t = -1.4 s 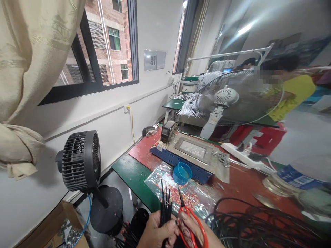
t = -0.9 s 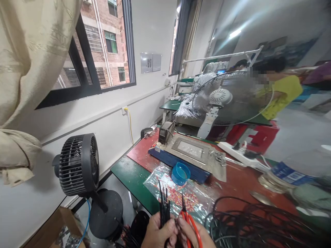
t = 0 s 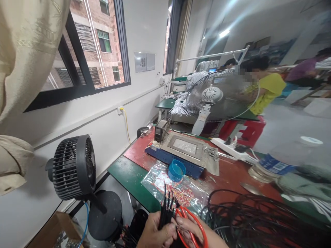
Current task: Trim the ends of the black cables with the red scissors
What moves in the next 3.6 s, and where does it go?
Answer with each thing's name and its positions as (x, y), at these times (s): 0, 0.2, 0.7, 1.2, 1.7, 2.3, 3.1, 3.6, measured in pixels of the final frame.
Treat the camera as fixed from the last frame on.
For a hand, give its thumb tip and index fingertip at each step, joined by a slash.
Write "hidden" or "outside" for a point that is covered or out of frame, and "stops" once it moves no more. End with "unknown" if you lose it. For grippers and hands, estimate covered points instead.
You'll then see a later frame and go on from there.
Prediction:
bundle of black cables: (165, 214) (166, 215) (164, 213) (162, 212) (161, 211) (159, 211) (160, 211) (162, 212)
left hand: (175, 225)/(174, 230) (175, 226)/(175, 234) (173, 220)/(173, 228) (171, 220)/(172, 222) (171, 216)/(171, 220) (172, 216)/(169, 218) (172, 217)/(169, 219) (172, 219)/(172, 221)
right hand: (176, 214)/(178, 225) (175, 215)/(178, 225) (178, 213)/(178, 226) (178, 215)/(179, 232) (176, 214)/(177, 233) (180, 213)/(183, 228) (176, 219)/(181, 228) (177, 211)/(180, 223)

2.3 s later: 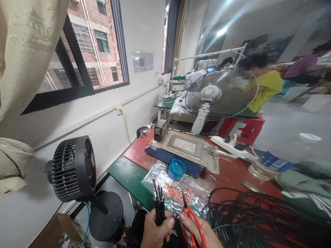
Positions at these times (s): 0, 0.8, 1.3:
right hand: (180, 213)/(184, 228) (177, 219)/(182, 228) (178, 211)/(181, 223)

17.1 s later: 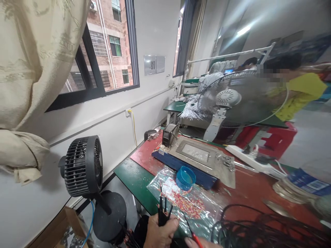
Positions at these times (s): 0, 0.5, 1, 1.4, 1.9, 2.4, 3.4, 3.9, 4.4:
bundle of black cables: (163, 216) (166, 220) (168, 223) (169, 225) (167, 224) (167, 224) (169, 224) (162, 223) (157, 224)
left hand: (178, 215)/(177, 221) (178, 225)/(177, 236) (178, 226)/(179, 238) (178, 230)/(180, 237) (177, 229)/(178, 233) (177, 228)/(178, 233) (178, 230)/(180, 234) (169, 218)/(174, 227) (162, 207)/(166, 217)

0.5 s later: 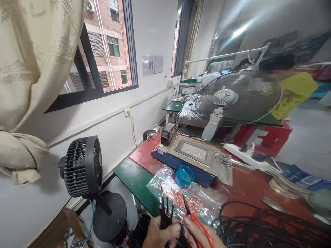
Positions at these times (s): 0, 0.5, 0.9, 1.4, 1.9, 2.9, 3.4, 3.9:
bundle of black cables: (165, 218) (168, 221) (168, 223) (167, 222) (167, 222) (168, 222) (162, 221) (157, 222)
left hand: (178, 223)/(177, 234) (178, 224)/(178, 236) (177, 228)/(179, 235) (176, 226)/(178, 231) (176, 226)/(177, 231) (177, 228)/(179, 232) (168, 216)/(173, 225) (162, 206)/(166, 215)

